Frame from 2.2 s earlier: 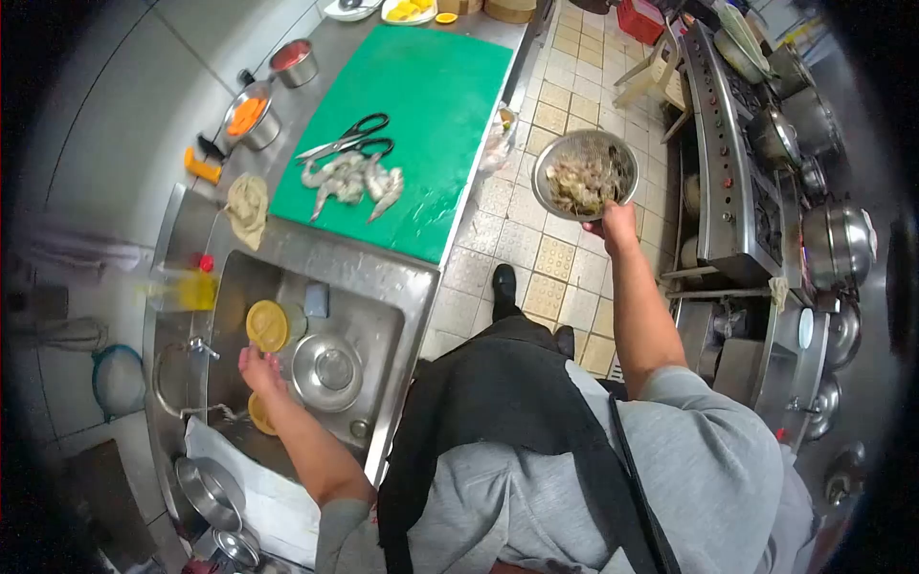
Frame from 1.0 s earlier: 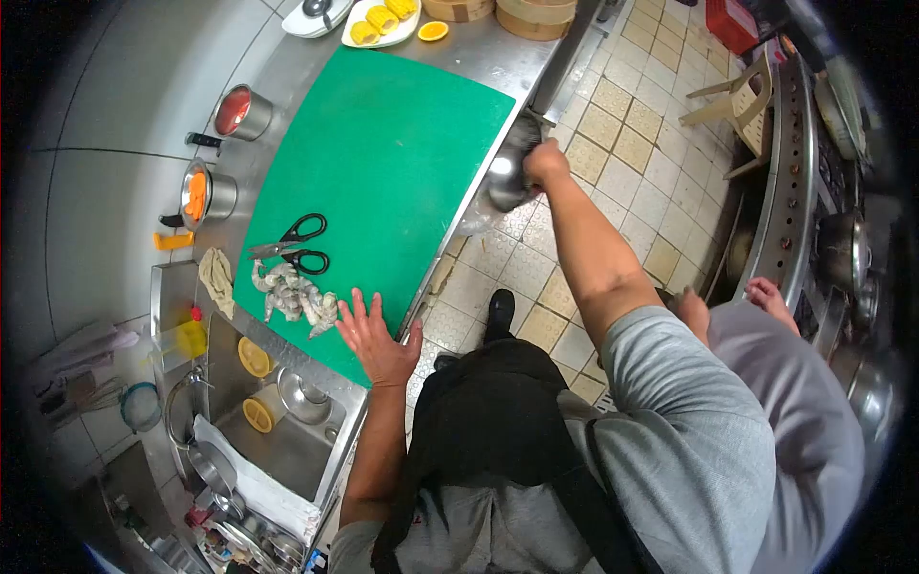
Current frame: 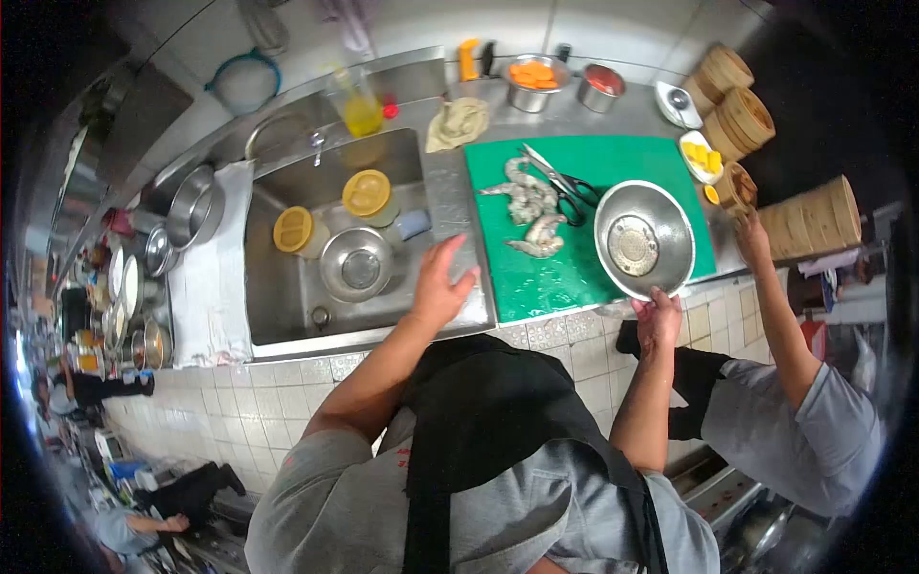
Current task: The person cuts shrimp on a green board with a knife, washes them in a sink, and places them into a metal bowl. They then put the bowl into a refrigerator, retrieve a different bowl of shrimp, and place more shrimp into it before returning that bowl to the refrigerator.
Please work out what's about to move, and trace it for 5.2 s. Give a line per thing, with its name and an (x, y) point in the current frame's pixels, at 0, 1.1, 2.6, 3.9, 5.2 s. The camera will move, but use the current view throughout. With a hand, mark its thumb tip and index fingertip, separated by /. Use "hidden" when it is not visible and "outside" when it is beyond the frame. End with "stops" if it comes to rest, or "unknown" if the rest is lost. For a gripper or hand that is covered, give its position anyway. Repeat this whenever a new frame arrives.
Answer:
perforated metal strainer bowl: (643, 240) (361, 261) (191, 203) stops
black-handled chef's knife: (487, 59) (487, 59) (487, 59) (515, 31) (632, 187)
left hand: (473, 275)/(462, 238) (349, 288)/(357, 295) (369, 305)/(365, 302) (384, 308)/(375, 305) (425, 294)/(409, 278)
right hand: (654, 289)/(659, 279) (626, 374)/(630, 367) (586, 217)/(582, 214) outside (590, 207)/(586, 191)

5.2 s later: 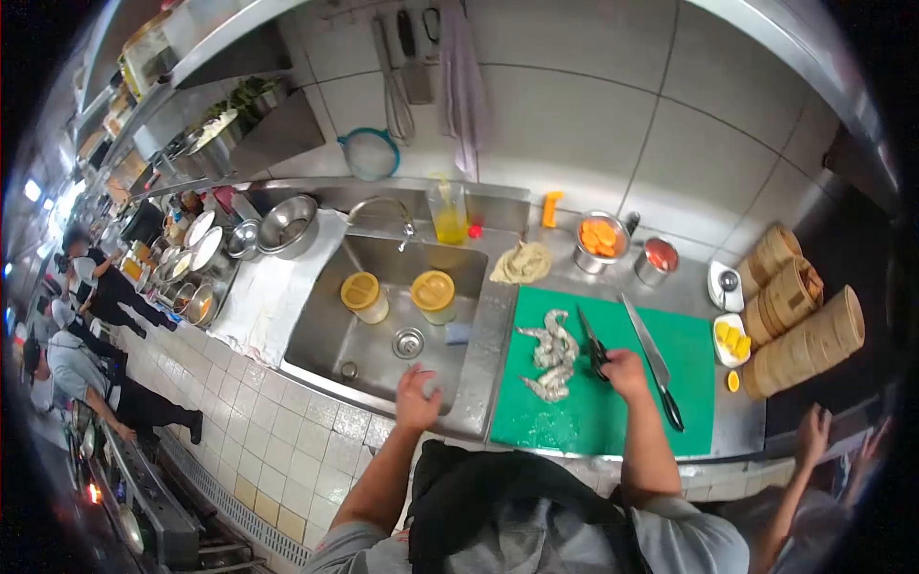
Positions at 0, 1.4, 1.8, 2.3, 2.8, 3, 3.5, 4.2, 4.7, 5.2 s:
black-handled scissors: (595, 346) (351, 50) stops
black-handled chef's knife: (653, 362) (653, 362) (654, 360) (651, 369) (680, 437) (663, 450) (621, 448) (617, 446) (612, 428) (609, 484)
peeled raw shrimp: hidden hidden (557, 376) (569, 384) (639, 378) (627, 376) (626, 398) (624, 396) (622, 395) (617, 392)
left hand: (440, 391)/(433, 374) (355, 138)/(355, 131) (503, 361)/(504, 353) (569, 380)/(563, 368) (634, 385)/(625, 375) (614, 391)/(614, 378) (620, 422)/(626, 386) unknown
right hand: (605, 369)/(608, 354) (579, 491)/(581, 488) (663, 429)/(676, 419) (669, 421)/(674, 402) (680, 478)/(676, 473) (663, 486)/(661, 480) (635, 482)/(643, 459) (632, 479)/(638, 457) (630, 458)/(636, 435) (628, 516)/(633, 492)

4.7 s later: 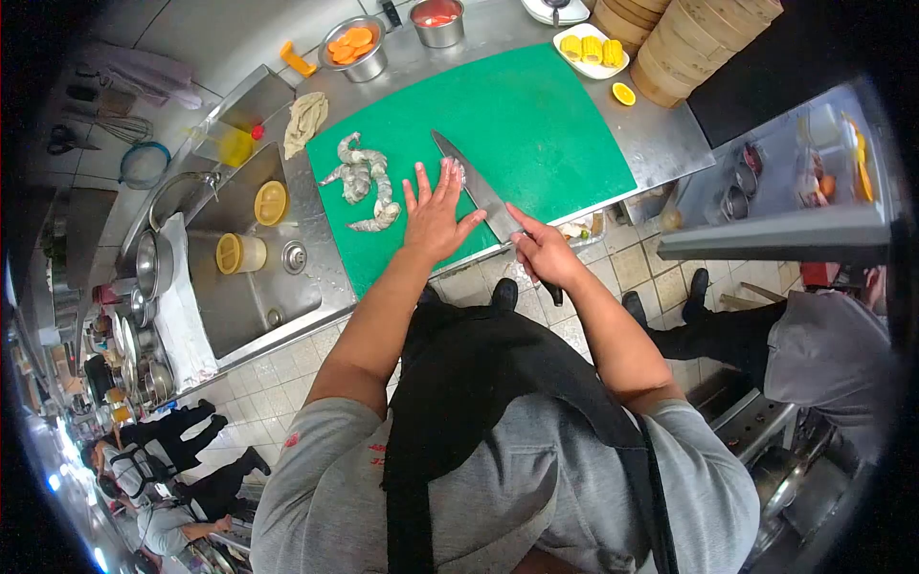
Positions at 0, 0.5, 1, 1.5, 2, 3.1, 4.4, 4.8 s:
black-handled chef's knife: (492, 211) (521, 278) (554, 263) (515, 256) (495, 248) (491, 246) (507, 238) (504, 241)
peeled raw shrimp: (457, 175) (450, 175) (437, 178) (435, 177) (440, 176) (465, 149) stops
peeled raw shrimp: (378, 221) (378, 221) (378, 221) (378, 221) (378, 221) (378, 221) (444, 191) (443, 186)
left hand: (484, 215)/(456, 166) (470, 189)/(444, 158) (409, 173)/(412, 174) (408, 179)/(405, 172) (424, 174)/(412, 167) (266, 250)/(266, 252) (463, 209)/(439, 169) (469, 220)/(441, 173)
right hand: (514, 239)/(509, 208) (555, 310)/(544, 278) (586, 307)/(580, 274) (559, 299)/(546, 264) (544, 294)/(530, 260) (540, 288)/(525, 253) (535, 275)/(529, 243) (532, 276)/(525, 245)

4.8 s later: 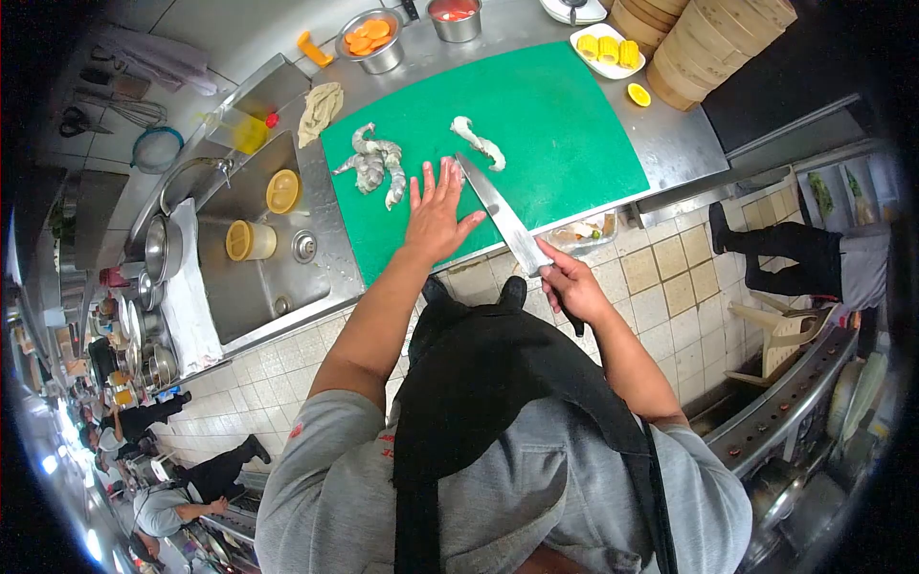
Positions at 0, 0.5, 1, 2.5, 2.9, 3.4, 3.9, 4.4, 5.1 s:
black-handled chef's knife: (515, 235) (496, 213) (504, 243) (550, 264) (548, 259) (554, 245) (541, 235) (513, 244) (523, 250)
peeled raw shrimp: (457, 178) (456, 175) (455, 172) (451, 181) (452, 181) (445, 172) (436, 180) stops
right hand: (543, 272)/(536, 240) (519, 244)/(514, 215) (530, 271)/(520, 241) (582, 301)/(575, 271) (581, 297)/(573, 265) (585, 287)/(579, 254) (576, 276)/(568, 243) (553, 281)/(540, 248) (560, 296)/(552, 261)

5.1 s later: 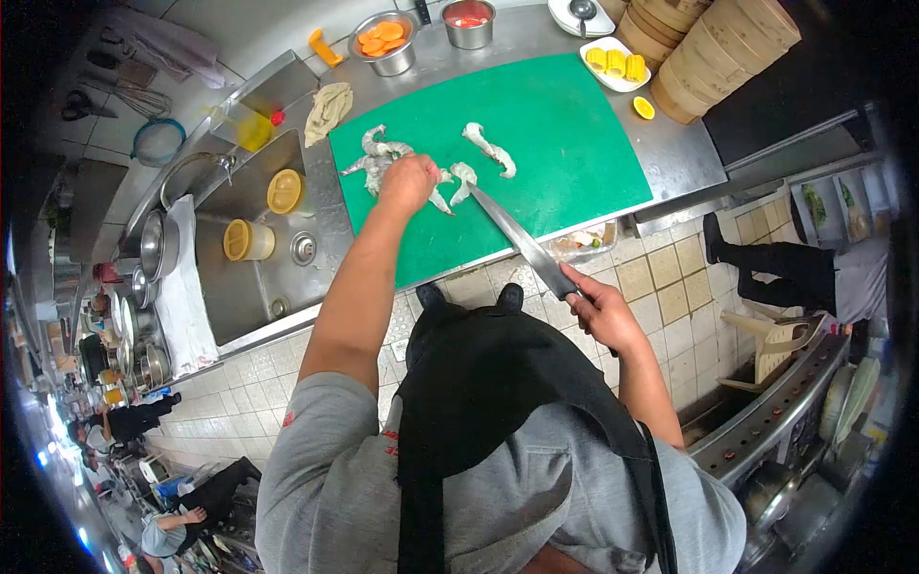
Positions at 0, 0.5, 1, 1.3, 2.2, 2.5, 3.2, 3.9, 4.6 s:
black-handled chef's knife: (534, 255) (525, 246) (506, 253) (519, 207) (549, 242) (530, 246) (504, 227) (528, 285) (559, 265)
peeled raw shrimp: (454, 185) (449, 184) (449, 184) (478, 145) (505, 137) stops
peeled raw shrimp: (406, 187) (406, 187) (406, 187) (406, 187) (465, 186) (468, 188) (466, 185) (459, 185) (444, 190)
left hand: (435, 177)/(431, 174) (423, 170)/(419, 167) (308, 253)/(302, 257) (364, 223)/(356, 217) (473, 213)/(453, 185) (482, 225)/(469, 179) (484, 232)/(467, 181) (466, 199)/(446, 171) (412, 189)/(406, 182)
right hand: (569, 301)/(562, 267) (559, 284)/(549, 252) (555, 298)/(541, 266) (556, 263)/(544, 231) (574, 283)/(570, 250) (560, 284)/(554, 255) (529, 259)/(521, 231) (567, 318)/(554, 291) (592, 306)/(584, 276)

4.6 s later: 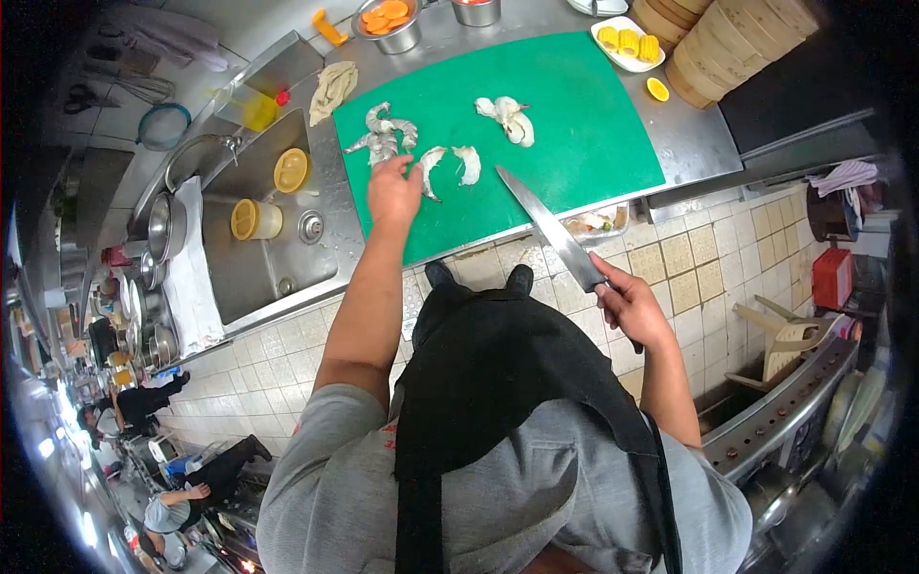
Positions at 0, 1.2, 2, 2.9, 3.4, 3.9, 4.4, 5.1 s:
black-handled chef's knife: (564, 247) (514, 233) (502, 226) (531, 170) (551, 212) (554, 218) (528, 226) (519, 217)
peeled raw shrimp: (448, 168) (447, 169) (446, 166) (490, 116) stops
peeled raw shrimp: (406, 132) (406, 132) (406, 132) (406, 132) (408, 127) (465, 153) (467, 162) hidden
left hand: (415, 167)/(409, 160) (419, 153)/(415, 156) (391, 159)/(393, 159) (406, 153)/(396, 137) (410, 128)/(414, 122) (461, 174)/(454, 157) (481, 209)/(465, 161) unknown
right hand: (598, 292)/(590, 259) (552, 271)/(540, 238) (538, 262)/(526, 229) (569, 230)/(563, 195) (580, 273)/(580, 237) (578, 265)/(577, 232) (558, 266)/(550, 236) (547, 253)/(538, 224)

